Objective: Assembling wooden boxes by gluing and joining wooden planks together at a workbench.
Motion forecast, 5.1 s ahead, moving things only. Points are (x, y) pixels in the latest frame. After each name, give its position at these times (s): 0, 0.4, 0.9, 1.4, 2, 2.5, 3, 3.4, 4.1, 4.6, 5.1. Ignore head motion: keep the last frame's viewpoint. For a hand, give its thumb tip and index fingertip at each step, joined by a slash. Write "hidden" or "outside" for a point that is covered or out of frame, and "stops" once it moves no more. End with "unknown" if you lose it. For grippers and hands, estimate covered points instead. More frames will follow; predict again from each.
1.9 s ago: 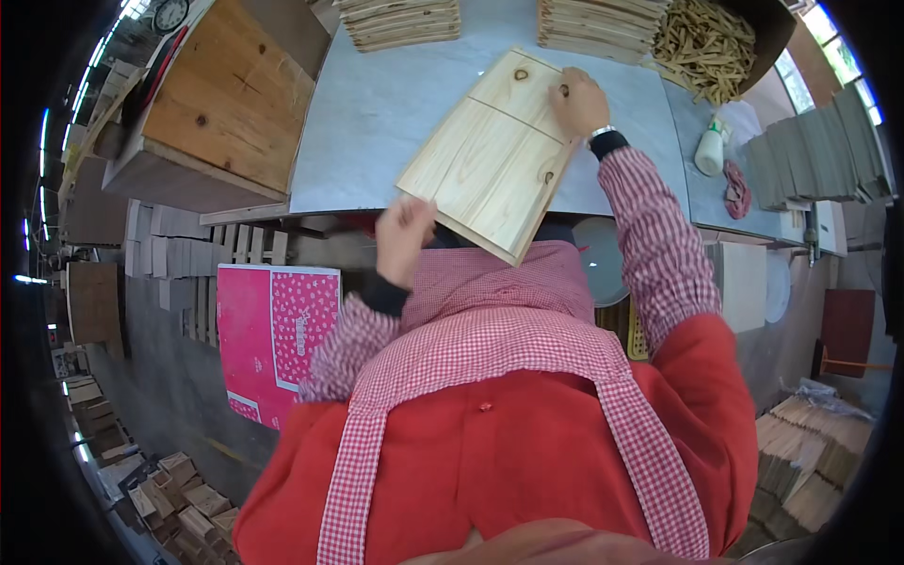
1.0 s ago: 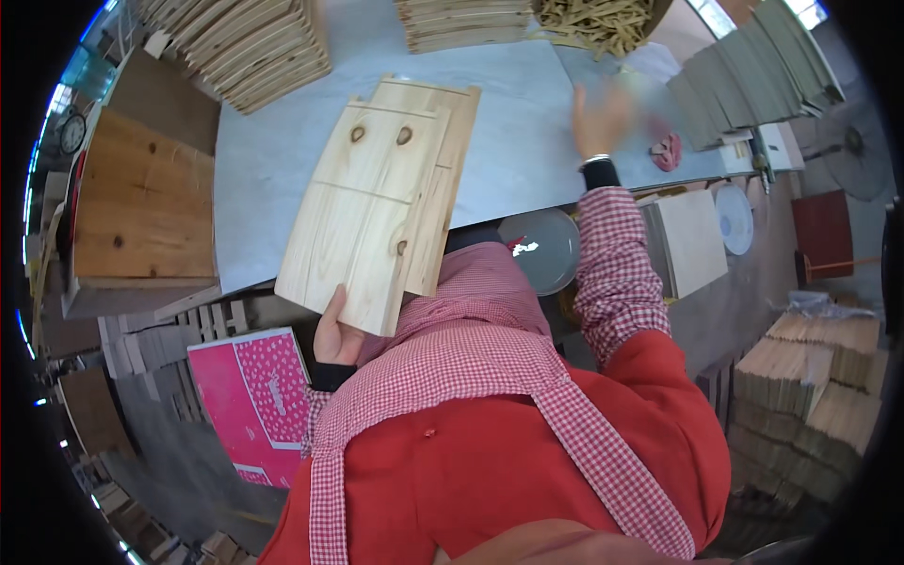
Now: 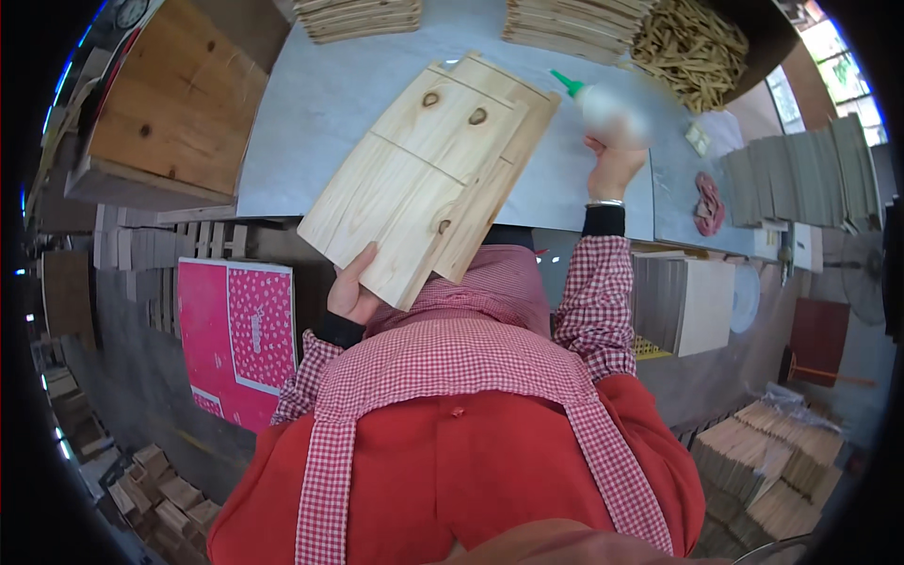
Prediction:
pale wooden plank with two dark knots: (410, 181) (408, 183) (408, 181) (403, 182) (403, 184) (399, 183) (399, 183) (394, 188) (391, 194) (402, 190) (407, 184)
white glue bottle with green nozzle: (607, 109) (531, 72) (535, 64) (576, 90) (593, 106) (522, 77) (501, 74) (562, 108) (434, 138) (539, 192) (593, 135)
right hand: (620, 113)/(624, 118) (536, 57)/(552, 76) (527, 57)/(562, 55) (574, 74)/(598, 92) (586, 115)/(618, 106) (520, 72)/(544, 74) (495, 72)/(527, 65) (552, 110)/(587, 92) (429, 143)/(459, 109) (542, 193)/(565, 176) (605, 129)/(607, 139)

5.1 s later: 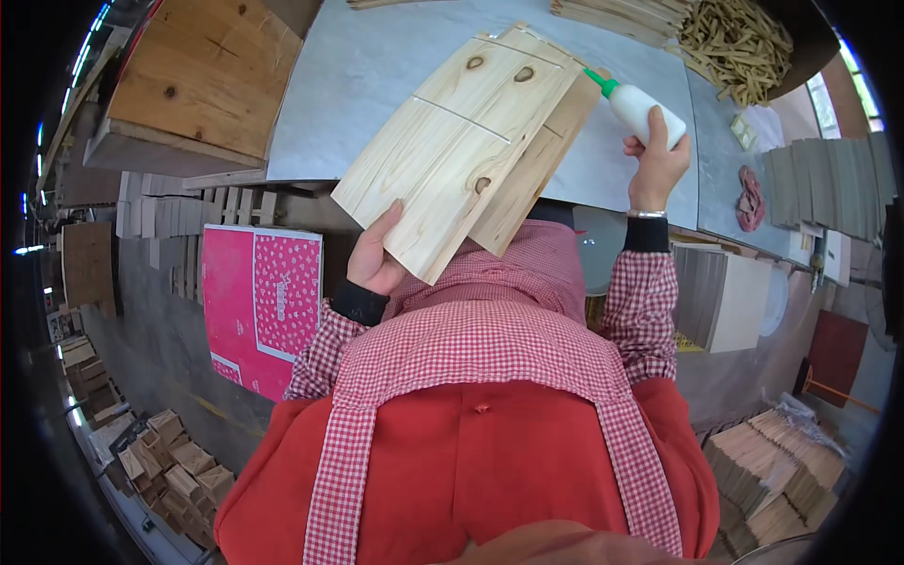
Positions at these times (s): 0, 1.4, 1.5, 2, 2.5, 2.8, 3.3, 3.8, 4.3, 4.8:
pale wooden plank with two dark knots: (452, 148) (448, 158) (444, 157) (337, 132) (336, 123) stops
grooved wooden plank with few knots: (534, 167) (534, 167) (534, 167) (534, 167) (534, 167) (534, 167) (492, 142) (506, 127) (498, 131) (491, 135)
white glue bottle with green nozzle: (644, 114) (536, 242) (520, 252) (607, 189) (544, 102) (530, 86) (623, 165) (664, 124) (662, 111) (615, 201)
left hand: (398, 204)/(412, 192) (404, 175)/(415, 162) (403, 174)/(414, 161) (298, 174)/(310, 163) (321, 237)/(368, 227) (412, 211)/(453, 213) (464, 190)/(482, 184) (447, 181)/(465, 173) unknown
right hand: (657, 109)/(657, 120) (541, 244)/(562, 218) (528, 251)/(550, 221) (630, 194)/(620, 180) (549, 93)/(564, 96) (526, 81)/(557, 75) (621, 161)/(645, 155) (679, 121)/(674, 125) (674, 101)/(673, 109) (627, 195)/(631, 194)

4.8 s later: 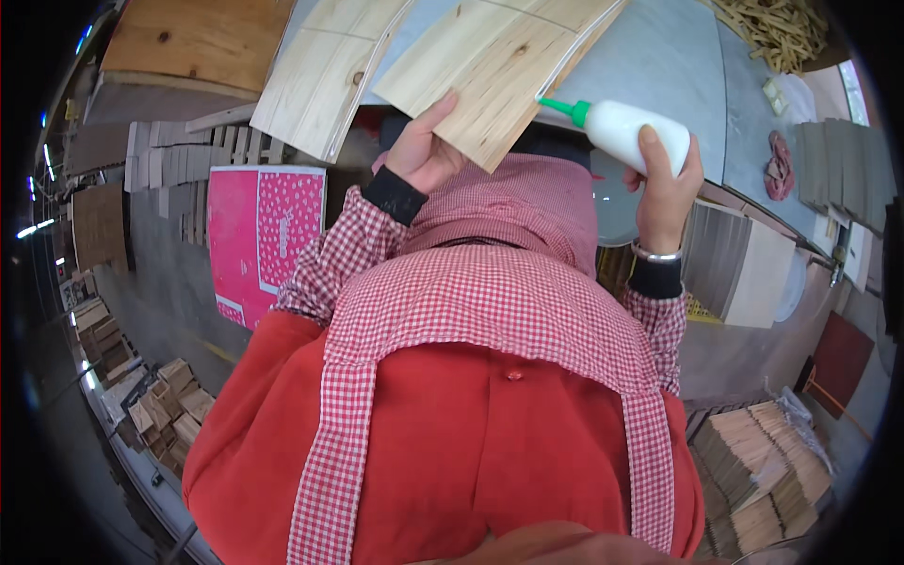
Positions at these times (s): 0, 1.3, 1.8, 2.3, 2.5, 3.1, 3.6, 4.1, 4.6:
white glue bottle with green nozzle: (634, 136) (754, 151) (742, 141) (726, 95) (717, 92) (704, 74) (718, 81) (739, 104) (710, 81)
right hand: (647, 128)/(653, 131) (779, 182)/(761, 153) (770, 165)/(750, 148) (752, 116)/(735, 105) (743, 111)/(727, 105) (731, 90)/(714, 85) (747, 103)/(726, 91) (770, 136)/(744, 105) (735, 97)/(728, 85)

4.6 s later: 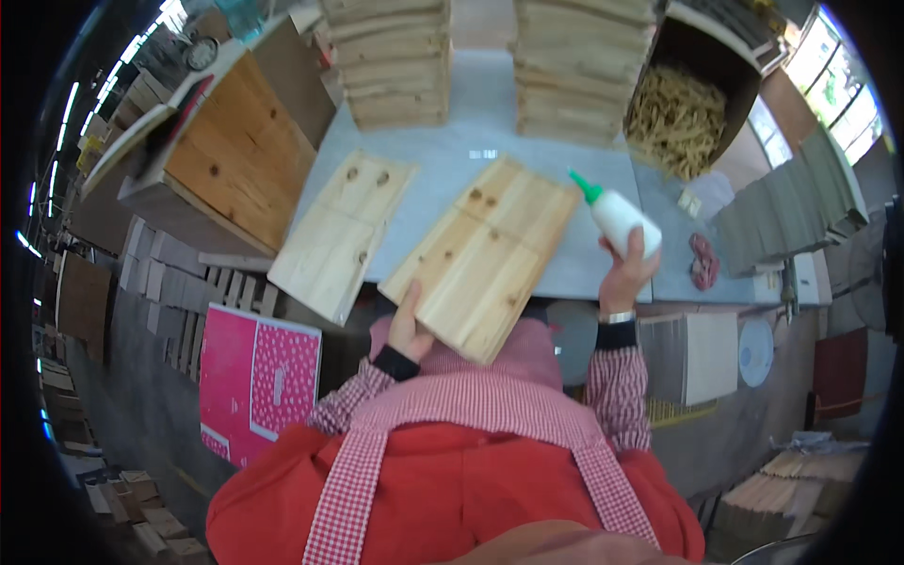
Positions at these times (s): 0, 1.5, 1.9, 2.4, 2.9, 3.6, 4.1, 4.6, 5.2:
knotty grooved wooden plank: (483, 257) (476, 270) (472, 270) (470, 273) (469, 277) (471, 265) (471, 254) (472, 243) (455, 223)
white glue bottle with green nozzle: (623, 223) (556, 180) (605, 216) (500, 226) (577, 278) (627, 256) (627, 217) (599, 265) (561, 291)
left hand: (415, 282)/(426, 275) (435, 322)/(432, 316) (435, 321)/(434, 315) unknown
right hand: (642, 228)/(639, 220) (551, 177)/(577, 162) (596, 219)/(619, 201) (494, 226)/(523, 205) (574, 278)/(595, 256) (640, 254)/(637, 255) (638, 209)/(638, 216) (613, 257)/(610, 257) (570, 292)/(579, 279)

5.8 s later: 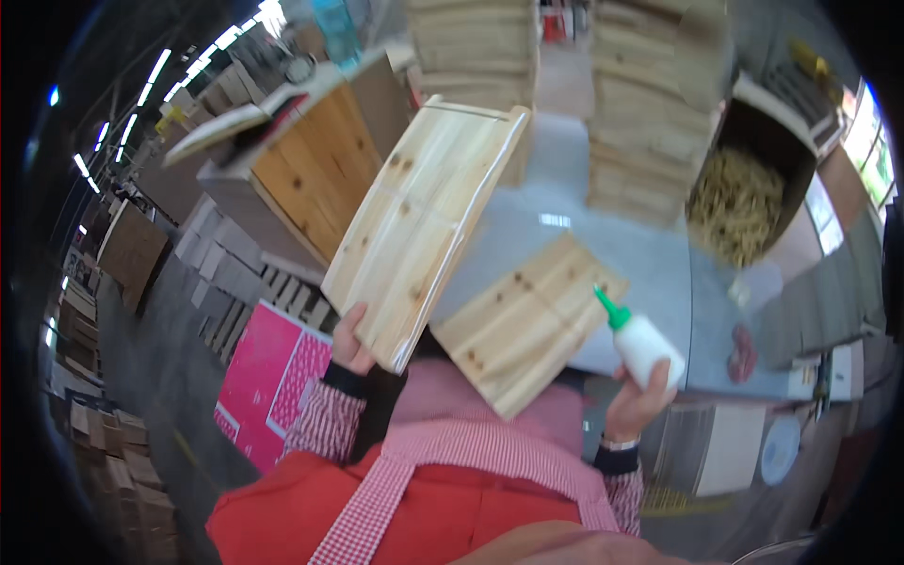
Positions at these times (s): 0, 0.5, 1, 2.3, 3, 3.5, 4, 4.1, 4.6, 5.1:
knotty grooved wooden plank: (421, 226) outside hidden hidden hidden hidden hidden hidden hidden hidden
striped knotty wooden plank: (530, 325) (530, 325) (530, 325) hidden (520, 323) (527, 326) (533, 316) (532, 317) (532, 313) (522, 302)
white glue bottle with green nozzle: (646, 350) (647, 341) (668, 341) (654, 295) (567, 294) (633, 360) (644, 343) (664, 322) (669, 306) (613, 363)
left hand: (360, 305)/(374, 286) outside outside unknown
right hand: (672, 360)/(657, 345) (671, 352)/(658, 342) (686, 347)/(675, 341) (651, 290)/(675, 285) (562, 291)/(589, 281) (636, 353)/(651, 348) (651, 339)/(651, 342) (673, 319)/(673, 325) (677, 297)/(679, 306) (621, 357)/(628, 355)

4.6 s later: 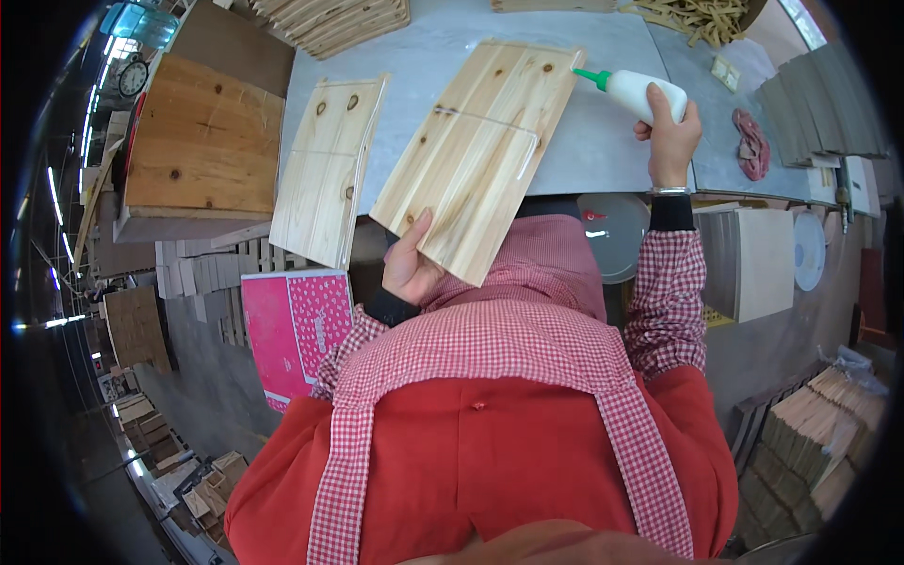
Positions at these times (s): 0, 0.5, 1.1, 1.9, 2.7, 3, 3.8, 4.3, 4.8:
striped knotty wooden plank: (475, 153) (461, 141) (452, 126) (425, 111) (414, 117) (359, 144) (287, 170) (320, 141) (306, 156)
white glue bottle with green nozzle: (646, 96) (597, 182) (568, 221) (715, 105) (725, 107) stops
left hand: (427, 214)/(438, 202) (420, 180)/(432, 166) (419, 163)/(427, 148) (380, 194)/(396, 179) (375, 208)/(392, 188) (343, 240)/(356, 212) (297, 276)/(305, 240) (326, 246)/(335, 211) (308, 251)/(316, 215)
right hand: (652, 84)/(659, 94) (603, 174)/(612, 168) (572, 219)/(587, 196) (724, 104)/(737, 116) (748, 86)/(762, 84) (569, 118)/(576, 87) unknown

